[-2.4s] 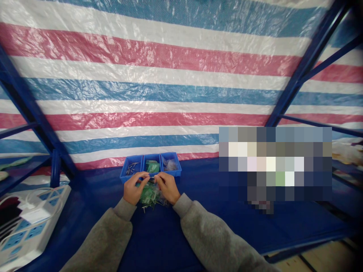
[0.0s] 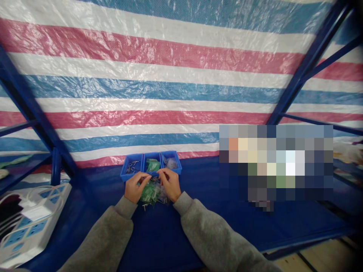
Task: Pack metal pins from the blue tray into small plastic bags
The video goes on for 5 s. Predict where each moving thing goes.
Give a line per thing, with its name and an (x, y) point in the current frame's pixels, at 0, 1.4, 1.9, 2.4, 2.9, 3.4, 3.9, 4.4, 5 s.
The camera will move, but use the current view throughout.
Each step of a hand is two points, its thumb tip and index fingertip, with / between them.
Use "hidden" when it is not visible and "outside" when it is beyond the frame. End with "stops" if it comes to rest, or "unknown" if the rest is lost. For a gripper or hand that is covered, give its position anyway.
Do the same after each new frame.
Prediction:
small metal pin: (154, 176) (150, 177) (150, 175) (146, 173) (151, 172) (151, 175) hidden hidden hidden
left hand: (150, 178)/(150, 179) (146, 176)/(145, 183) (146, 177)/(148, 173) (144, 175)/(144, 175) (146, 177)/(149, 173) (148, 177)/(149, 174) (135, 167)/(133, 160) (147, 179)/(148, 179) (148, 187)/(150, 184)
right hand: (161, 172)/(157, 175) (154, 177)/(154, 183) (156, 175)/(154, 181) (157, 174)/(154, 180) (158, 174)/(155, 177) (154, 178)/(153, 179) (158, 175)/(155, 175) (160, 177)/(160, 178) (156, 180)/(156, 180)

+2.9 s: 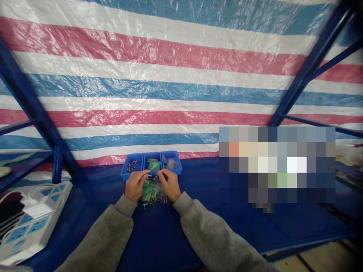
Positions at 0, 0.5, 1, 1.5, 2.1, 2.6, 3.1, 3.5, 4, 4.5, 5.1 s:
small green plastic bag: hidden hidden hidden hidden (151, 183) (152, 177) (152, 178) (151, 180) (152, 178) stops
left hand: (147, 176)/(150, 173) (149, 176)/(150, 173) (136, 167)/(134, 159) (147, 179)/(149, 178) (148, 187)/(150, 183) (148, 178)/(151, 176) (153, 179)/(151, 181) (151, 177)/(150, 168) (152, 179)/(152, 179) (149, 175)/(148, 171) (151, 177)/(151, 177)

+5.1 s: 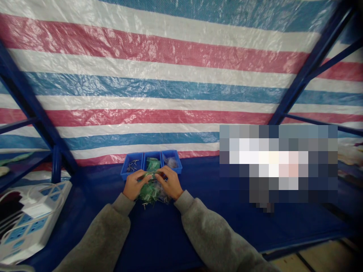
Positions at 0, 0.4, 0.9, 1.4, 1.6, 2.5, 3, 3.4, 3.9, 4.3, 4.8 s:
left hand: (151, 177)/(150, 176) (148, 174)/(149, 170) (149, 176)/(147, 178) (148, 175)/(146, 168) (146, 172)/(148, 171) (149, 175)/(147, 168) (152, 179)/(152, 176) (147, 173)/(145, 166) (148, 174)/(148, 171) (145, 172)/(149, 171) (149, 175)/(147, 168)
right hand: (157, 175)/(156, 174) (156, 176)/(154, 174) (157, 175)/(155, 174) (160, 175)/(152, 172) (157, 176)/(154, 174) (158, 176)/(153, 175) (158, 174)/(157, 169) (160, 176)/(154, 171) (161, 173)/(157, 168) (158, 175)/(155, 174) (162, 170)/(159, 165)

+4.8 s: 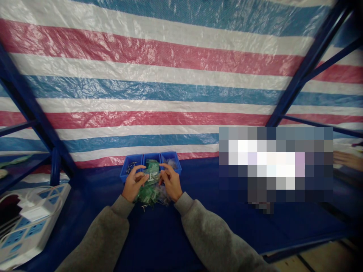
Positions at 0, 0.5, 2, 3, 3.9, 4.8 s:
small green plastic bag: (153, 176) (152, 175) (152, 175) (151, 176) (155, 167) (152, 164)
left hand: (149, 177)/(146, 170) (149, 177)/(150, 176) (147, 174)/(148, 177) (146, 175)/(149, 179) (143, 172)/(144, 171) (145, 174)/(146, 174)
right hand: (162, 172)/(159, 167) (158, 175)/(156, 174) (158, 175)/(156, 177) (157, 176)/(157, 178) (161, 170)/(161, 174) (157, 188)/(160, 182)

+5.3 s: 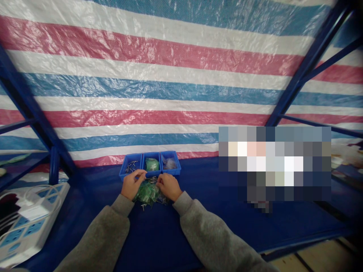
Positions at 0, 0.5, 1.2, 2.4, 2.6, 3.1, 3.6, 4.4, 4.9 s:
small clear purplish plastic bag: (157, 184) (155, 179) (150, 176) (152, 177) (151, 177) (151, 176) (151, 173) (169, 163) (169, 163)
left hand: (145, 174)/(147, 173) (151, 179)/(151, 178) (151, 180)/(151, 179) (149, 177)/(149, 176) (148, 176)/(148, 175) (146, 174)/(147, 171) stops
right hand: (158, 183)/(159, 184) (157, 175)/(156, 176) (155, 176)/(153, 178) (156, 175)/(154, 173) (155, 177)/(153, 174) (155, 177)/(152, 176) (159, 175)/(154, 171) (168, 165)/(167, 163) (168, 181)/(170, 180)

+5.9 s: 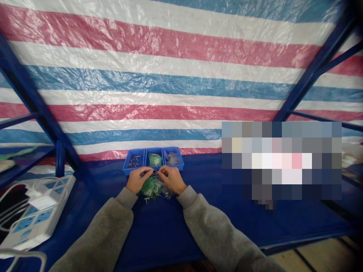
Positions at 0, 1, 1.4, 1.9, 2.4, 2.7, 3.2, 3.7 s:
left hand: (152, 172)/(153, 170) (153, 172)/(151, 179) (152, 172)/(150, 180) (152, 171)/(148, 184) (153, 172)/(152, 176) (152, 172)/(148, 182) (151, 171)/(149, 181) (152, 172)/(152, 175)

